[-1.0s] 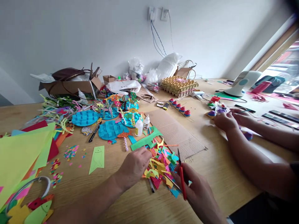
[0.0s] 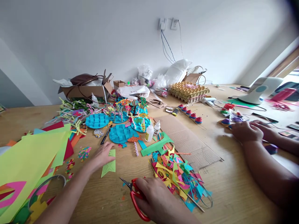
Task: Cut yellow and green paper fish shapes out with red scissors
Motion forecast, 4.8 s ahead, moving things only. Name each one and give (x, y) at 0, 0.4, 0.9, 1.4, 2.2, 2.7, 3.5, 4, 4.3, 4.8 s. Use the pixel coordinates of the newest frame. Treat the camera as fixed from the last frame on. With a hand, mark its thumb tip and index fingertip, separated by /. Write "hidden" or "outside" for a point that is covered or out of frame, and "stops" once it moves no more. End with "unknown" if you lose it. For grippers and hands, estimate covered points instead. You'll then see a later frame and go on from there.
red-handled scissors: (134, 193) (118, 190) (122, 186) (138, 168) (149, 162) (146, 164) (147, 164) (132, 193) stops
light green paper with fish outline: (109, 164) (110, 164) (110, 165) (117, 168) (129, 161) (124, 163) (111, 159) (101, 160) (103, 160) (105, 160)
left hand: (112, 157)/(116, 148) (112, 156)/(114, 153) (116, 153)/(114, 150) (116, 158)/(113, 160) (108, 157)/(114, 158) (135, 168)/(135, 166) (126, 163)/(120, 176) (119, 157)/(113, 173) (121, 159)/(117, 176) (122, 159)/(117, 174)
right hand: (137, 194)/(139, 199) (122, 192)/(124, 193) (125, 189)/(127, 193) (126, 173)/(133, 171) (138, 165)/(142, 159) (135, 168)/(138, 162) (137, 164)/(138, 167) (126, 188)/(132, 206) (126, 187)/(130, 206) (129, 186)/(134, 205)

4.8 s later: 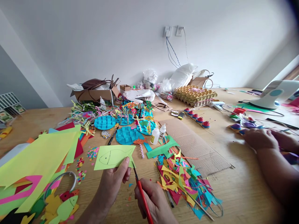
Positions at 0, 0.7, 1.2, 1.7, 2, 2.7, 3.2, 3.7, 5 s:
light green paper with fish outline: (115, 157) (114, 158) (115, 160) (115, 160) (116, 161) (118, 163) (118, 163) (119, 163) (122, 163)
left hand: (130, 158)/(126, 172) (129, 158)/(126, 173) (131, 159)/(129, 174) (131, 159)/(128, 175) (131, 161)/(129, 180) (133, 164)/(129, 180) (133, 165)/(128, 179) (133, 166)/(127, 182) (124, 158)/(120, 163)
right hand: (137, 184)/(142, 204) (135, 184)/(138, 205) (135, 184)/(139, 202) (135, 185)/(141, 204) (134, 185)/(139, 203) (135, 187)/(142, 206) (137, 187)/(145, 205) (136, 190)/(149, 205) (138, 191)/(150, 204)

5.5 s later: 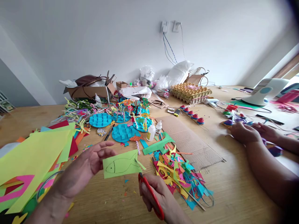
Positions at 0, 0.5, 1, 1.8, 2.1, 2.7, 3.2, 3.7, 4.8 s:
red-handled scissors: (148, 190) (145, 191) (145, 190) (145, 194) (146, 193) (145, 194) stops
light green paper with fish outline: (121, 164) (122, 184) (125, 182) (127, 185) (127, 186) (127, 187) (125, 190) (125, 192) (119, 197)
left hand: (104, 147)/(114, 144) (130, 160)/(124, 169) (133, 160)/(127, 169) (135, 162)/(127, 171) (135, 163)/(126, 171) (135, 163)/(127, 172) (135, 165)/(128, 175) (136, 167)/(127, 176) (134, 172)/(123, 177)
right hand: (140, 182)/(143, 199) (136, 182)/(141, 199) (135, 180)/(139, 198) (135, 183)/(139, 201) (135, 184)/(140, 201) (133, 188)/(142, 202) (133, 189)/(142, 205) (133, 191)/(143, 203) (134, 192)/(145, 205)

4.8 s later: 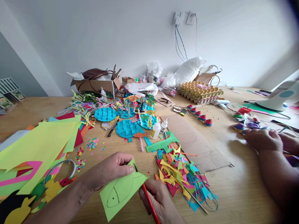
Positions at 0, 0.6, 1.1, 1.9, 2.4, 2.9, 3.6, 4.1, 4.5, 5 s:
red-handled scissors: (146, 192) (147, 192) (148, 193) (156, 191) (150, 191) (158, 187) (142, 182) (142, 181) (161, 172) (158, 153)
light green paper with fish outline: (122, 192) (123, 192) (124, 192) (138, 172) (130, 159) (117, 143) (117, 143) (114, 144) (128, 148) hidden
left hand: (138, 169)/(127, 172) (138, 172)/(128, 172) (138, 173)/(130, 173) (132, 175)/(133, 167) (135, 175)/(139, 166) (118, 167)/(121, 165) (120, 147)/(121, 142) (119, 143)/(120, 139) (122, 152)/(132, 147) (133, 169)/(147, 146)
right hand: (137, 188)/(148, 202) (139, 186)/(149, 204) (138, 187)/(148, 206) (147, 176)/(148, 193) (146, 183)/(147, 201) (152, 186)/(160, 201) (140, 179)/(147, 189) (140, 178)/(146, 187) (151, 169)/(154, 176) (144, 158)/(149, 154)

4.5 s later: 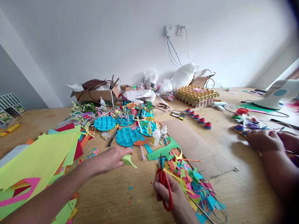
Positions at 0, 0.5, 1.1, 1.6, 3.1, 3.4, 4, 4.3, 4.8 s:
red-handled scissors: (163, 182) (157, 163) (163, 160) (154, 172) (150, 199) stops
light green paper with fish outline: (127, 160) (147, 197) (132, 168) hidden hidden hidden (116, 168) stops
left hand: (123, 163)/(132, 157) (134, 181)/(147, 156) (135, 165)/(141, 163) (129, 165)/(128, 169) (129, 168)/(133, 167) (130, 170)/(133, 170) (131, 171)/(129, 185) (131, 173)/(125, 185) (133, 174)/(126, 187)
right hand: (153, 180)/(156, 187) (144, 168)/(149, 164) (150, 157)/(154, 158) (144, 170)/(147, 179) (144, 199)/(153, 215) (143, 197)/(154, 214) (144, 198)/(158, 212) (144, 199)/(156, 214) (143, 197)/(156, 214)

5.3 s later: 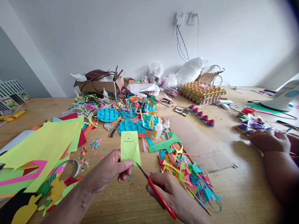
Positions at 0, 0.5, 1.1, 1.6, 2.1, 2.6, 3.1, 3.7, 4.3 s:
light green paper with fish outline: (130, 147) (130, 148) (132, 150) (133, 149) (131, 148) (131, 149) (133, 149) (135, 150) (135, 152)
left hand: (137, 163)/(130, 173) (136, 164)/(129, 176) (137, 162)/(132, 172) (135, 158)/(135, 161) (134, 155)/(136, 158) (133, 155)/(134, 157) (135, 155)/(137, 157) (138, 157)/(138, 158) (140, 156)/(142, 152)
right hand: (145, 184)/(159, 197) (144, 185)/(158, 198) (144, 185)/(159, 195) (143, 184)/(157, 195) (144, 182)/(157, 193) (146, 183)/(156, 198) (144, 181)/(155, 197) (144, 183)/(156, 196) (142, 181)/(151, 197)

